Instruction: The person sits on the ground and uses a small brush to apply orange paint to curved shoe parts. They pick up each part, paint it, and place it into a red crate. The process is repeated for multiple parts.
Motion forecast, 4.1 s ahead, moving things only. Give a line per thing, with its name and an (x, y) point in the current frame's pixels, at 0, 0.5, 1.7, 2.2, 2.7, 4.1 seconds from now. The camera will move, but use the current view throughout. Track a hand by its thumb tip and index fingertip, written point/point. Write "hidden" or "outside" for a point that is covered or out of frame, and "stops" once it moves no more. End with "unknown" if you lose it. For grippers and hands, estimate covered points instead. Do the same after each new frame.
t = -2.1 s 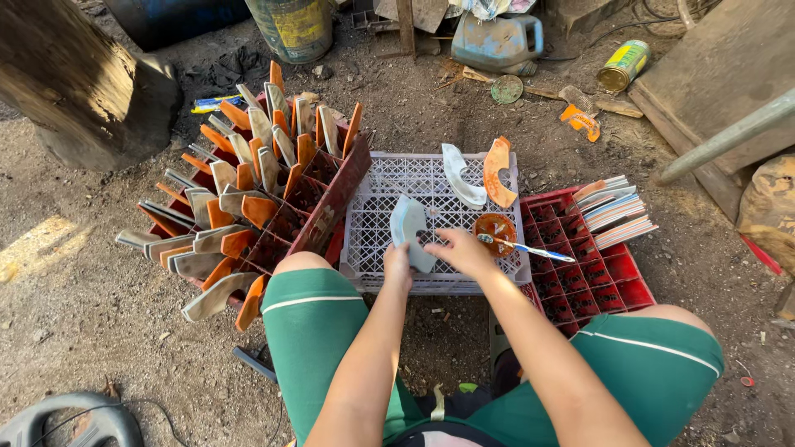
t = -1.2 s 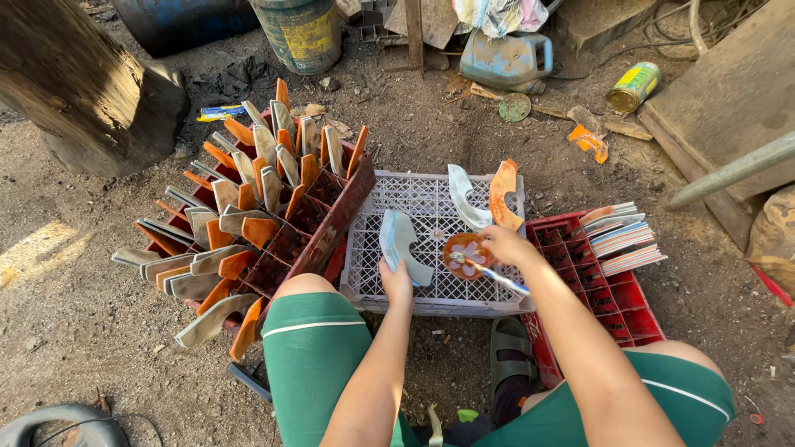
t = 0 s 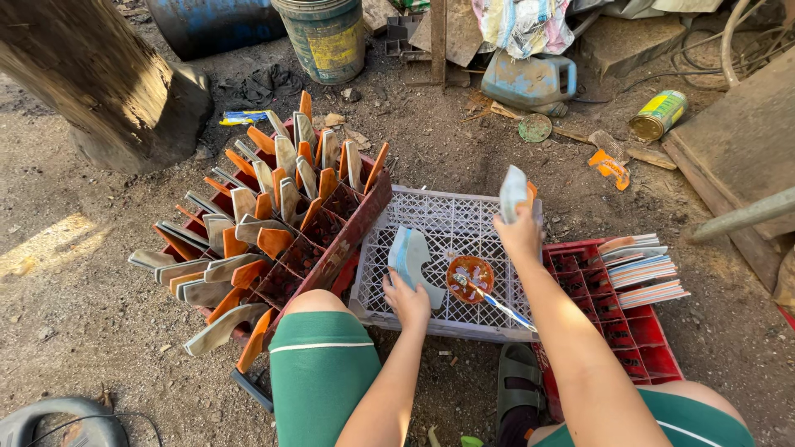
pale grey curved shoe part: (416, 264) (414, 263) (417, 262) (417, 258) (410, 245) (409, 262)
blue curved shoe part: (400, 253) (398, 253) (399, 252) (399, 252) (392, 239) (388, 259)
left hand: (419, 286)/(386, 268) (416, 284)/(381, 268) (421, 281)/(380, 264) (414, 272)/(397, 266) (407, 259)/(395, 252) (407, 281)/(388, 262)
right hand: (493, 218)/(514, 214) (505, 236)/(529, 226) unknown

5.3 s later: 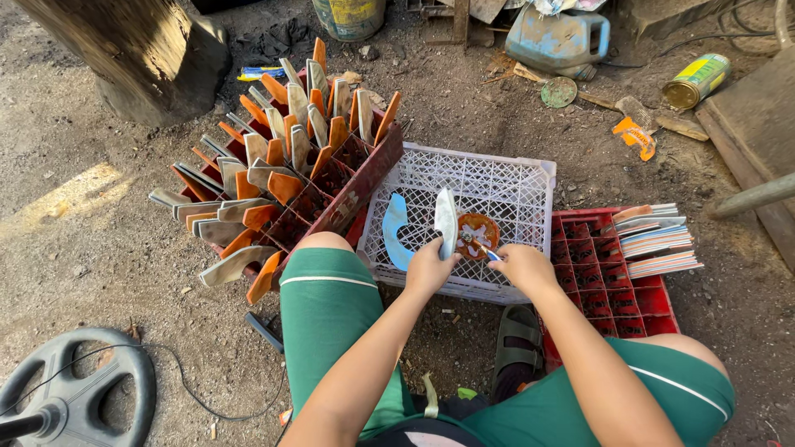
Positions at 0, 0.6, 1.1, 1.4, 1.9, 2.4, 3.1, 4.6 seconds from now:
pale grey curved shoe part: (445, 221) (453, 225) (449, 230) (443, 232) (443, 231) (448, 232) (463, 212) (469, 220)
blue and white toothbrush: (491, 255) (489, 250) (486, 252) (483, 256) (496, 257) (484, 274) (533, 249) (515, 226)
left hand: (459, 258)/(441, 241) (462, 261)/(445, 242) (460, 265)/(442, 248) (457, 268)/(439, 253) (450, 267)/(434, 248) (457, 268)/(440, 249) (440, 248)/(446, 219) (441, 252)/(451, 228)
right hand: (491, 265)/(500, 260) (490, 257)/(498, 252) (491, 254)/(501, 248) (489, 259)/(491, 257) (501, 256)/(499, 254) (485, 278)/(487, 272) (542, 260)/(535, 248) (511, 246)/(510, 239)

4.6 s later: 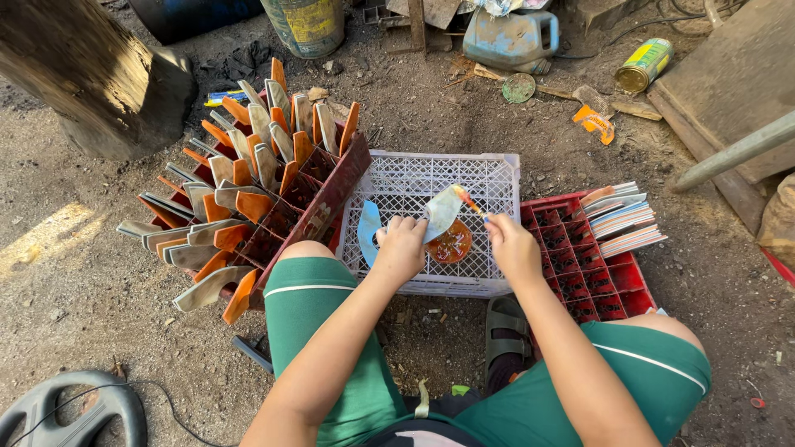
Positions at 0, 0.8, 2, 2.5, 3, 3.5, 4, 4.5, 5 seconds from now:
pale grey curved shoe part: (440, 214) (435, 211) (441, 210) (436, 210) (444, 209) (430, 203) (434, 203) (431, 203) (414, 220)
blue and white toothbrush: (482, 214) (497, 208) (463, 238) (479, 219) (489, 214) (466, 230) (465, 230) (491, 221) (468, 237)
left hand: (416, 248)/(423, 223) (420, 248)/(420, 215) (421, 241)/(418, 216) (417, 243)/(420, 216) (417, 238)/(429, 215) (413, 234)/(419, 214) (420, 232)/(407, 207) (432, 228)/(419, 212) (404, 221)/(423, 227)
right hand: (482, 234)/(480, 227) (507, 218)/(508, 209) (478, 240)/(477, 231) (487, 232)/(485, 224) (490, 228)/(490, 219) (481, 235)/(482, 227) (473, 241)/(472, 230) (499, 231)/(499, 227) (479, 243)/(482, 243)

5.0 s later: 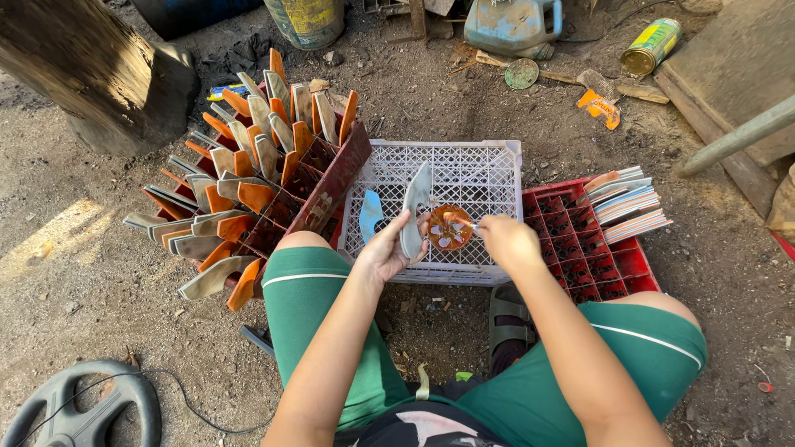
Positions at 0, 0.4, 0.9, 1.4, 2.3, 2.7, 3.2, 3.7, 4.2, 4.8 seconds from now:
pale grey curved shoe part: (415, 209) (423, 207) (431, 212) (432, 213) (426, 206) (421, 205) (429, 206) (435, 211) (432, 210) (439, 210)
blue and white toothbrush: (470, 225) (488, 212) (461, 219) (474, 211) (480, 220) (472, 223) (473, 217) (478, 211) (469, 217) (492, 203)
left hand: (405, 210)/(424, 215) (409, 207)/(430, 211) (420, 212)/(435, 215) (415, 211)/(430, 213) (410, 210)/(428, 212) (404, 208)/(425, 210) (414, 207)/(432, 207) (420, 211)/(436, 214) stops
right hand: (481, 231)/(484, 230) (498, 221)/(494, 216) (479, 223)/(477, 216) (481, 220)/(483, 212) (488, 227)/(490, 224) (482, 229)/(485, 230) (483, 227)/(484, 216) (488, 221)/(485, 212) (487, 219)/(485, 210) (507, 207)/(507, 198)

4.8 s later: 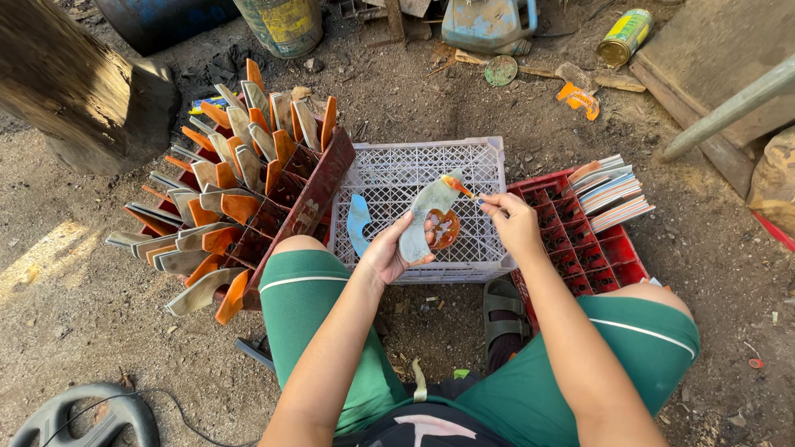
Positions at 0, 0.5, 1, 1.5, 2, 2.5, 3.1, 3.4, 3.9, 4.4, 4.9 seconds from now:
pale grey curved shoe part: (424, 209) (419, 208) (418, 205) (411, 203) (411, 198) (412, 196) (446, 185) (449, 216) (453, 221) (406, 202) (412, 206)
blue and white toothbrush: (477, 199) (494, 190) (488, 190) (473, 202) (502, 178) (468, 216) (512, 187) (501, 193) (494, 181) (464, 214) (456, 229)
left hand: (407, 213)/(423, 211) (401, 211)/(421, 213) (398, 210)/(417, 211) (394, 207)/(414, 208) (395, 207)/(415, 202) (414, 218)/(427, 200) (416, 224)/(408, 171) (421, 220)/(448, 188) (416, 241)/(428, 215) (398, 236)/(390, 220) (396, 237)/(390, 221)
right hand: (491, 202)/(491, 193) (499, 199)/(498, 192) (495, 199)/(494, 191) (482, 209)/(480, 200) (503, 190)/(503, 183) (452, 225)/(452, 227) (492, 200)/(493, 204) (485, 208)/(486, 212) (486, 191)/(486, 208) (465, 219)/(474, 214) (465, 232)/(468, 230)

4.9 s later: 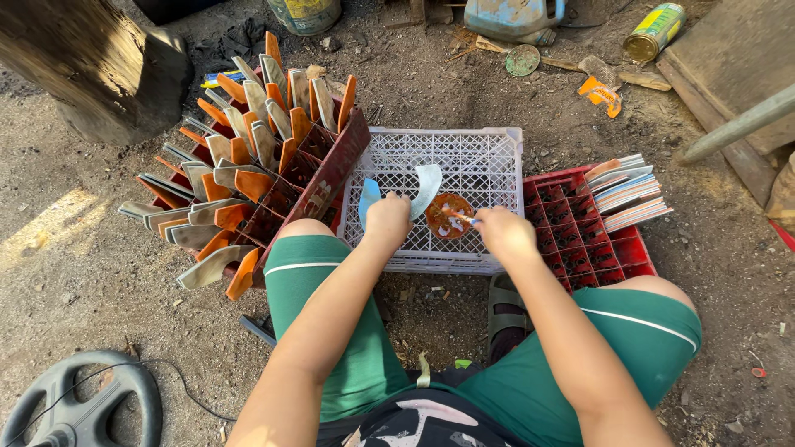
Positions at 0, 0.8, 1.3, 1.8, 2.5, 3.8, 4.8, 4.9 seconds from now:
pale grey curved shoe part: (425, 194) (443, 192) (448, 200) (453, 199) (434, 181) (456, 202) (418, 189) (421, 197)
blue and white toothbrush: (468, 220) (484, 201) (476, 209) (493, 192) (477, 213) (502, 190) (478, 210) (460, 218)
left hand: (407, 224)/(401, 207) (415, 222)/(417, 203) (418, 227)/(427, 198) (421, 230)/(428, 200) (416, 217)/(413, 195) (413, 214)/(429, 196) (425, 209)/(414, 194) (421, 203)/(423, 202)
right hand: (478, 224)/(480, 222) (482, 224)/(479, 218) (491, 215)/(490, 208) (497, 206)/(496, 197) (488, 221)/(483, 212) (507, 203)/(507, 193) (489, 216)/(489, 212) (474, 223)/(476, 219)

